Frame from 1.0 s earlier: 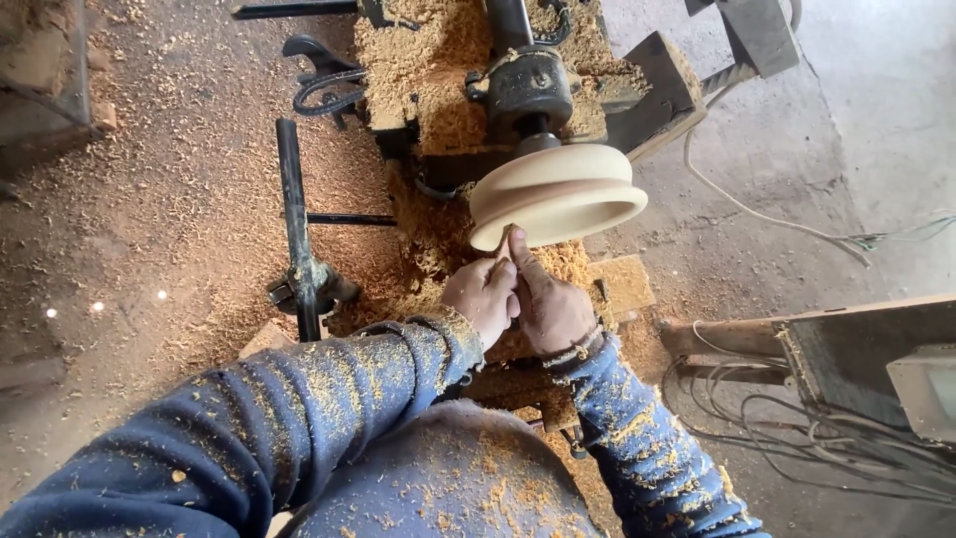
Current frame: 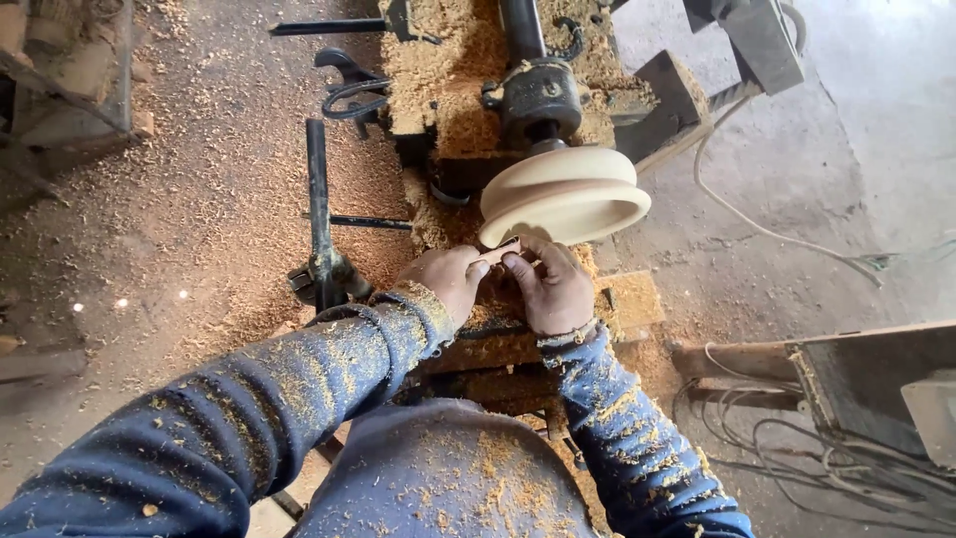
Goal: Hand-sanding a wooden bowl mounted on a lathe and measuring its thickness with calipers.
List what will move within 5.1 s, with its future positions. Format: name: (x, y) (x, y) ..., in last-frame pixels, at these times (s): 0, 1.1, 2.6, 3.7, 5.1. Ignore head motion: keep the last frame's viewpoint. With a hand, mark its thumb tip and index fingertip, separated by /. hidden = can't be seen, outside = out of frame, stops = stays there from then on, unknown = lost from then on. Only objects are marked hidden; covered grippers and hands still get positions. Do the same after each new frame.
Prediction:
small folded piece of sandpaper: (500, 251) (483, 242) (484, 246) (522, 233) (624, 318)
left hand: (481, 267)/(475, 271) (464, 259)/(459, 261) (484, 261)/(463, 282) (521, 331)/(528, 335) (523, 355)/(528, 363)
right hand: (496, 253)/(513, 237) (490, 233)/(504, 240) (497, 237)/(501, 238) (529, 245)/(531, 236) (609, 318)/(605, 320)

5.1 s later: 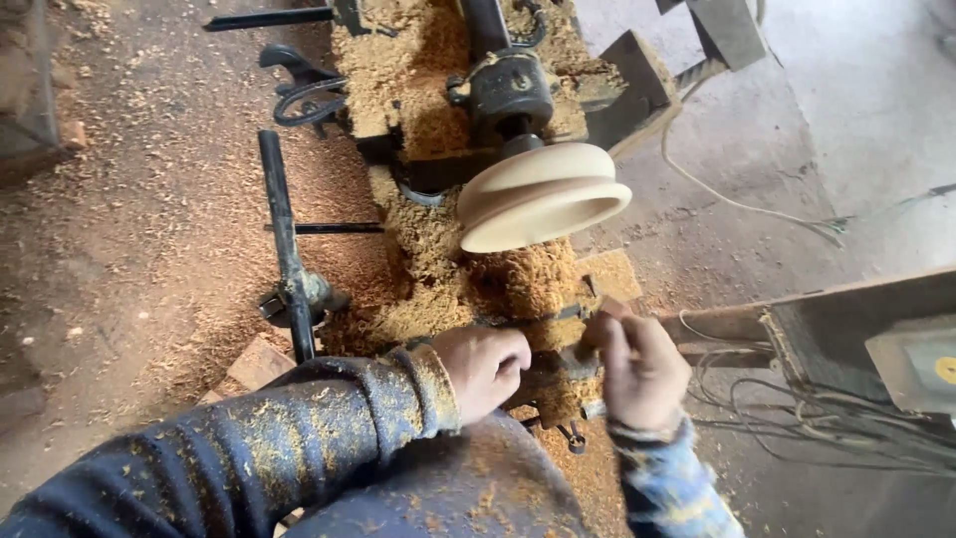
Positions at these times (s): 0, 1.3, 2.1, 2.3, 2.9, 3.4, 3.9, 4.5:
small folded piece of sandpaper: (612, 309) (513, 287) (518, 226) (519, 228) (503, 236) (496, 233) stops
left hand: (516, 359)/(522, 366) (517, 301)/(512, 318) (513, 340)/(498, 297) (510, 340)/(496, 296) (513, 331)/(503, 286) stops
right hand: (598, 311)/(594, 313) (531, 306)/(525, 280) (514, 257)/(512, 232) (517, 259)/(515, 233) (502, 263)/(496, 239) (493, 247)/(489, 234) (493, 263)/(487, 247) (491, 248)/(486, 241)

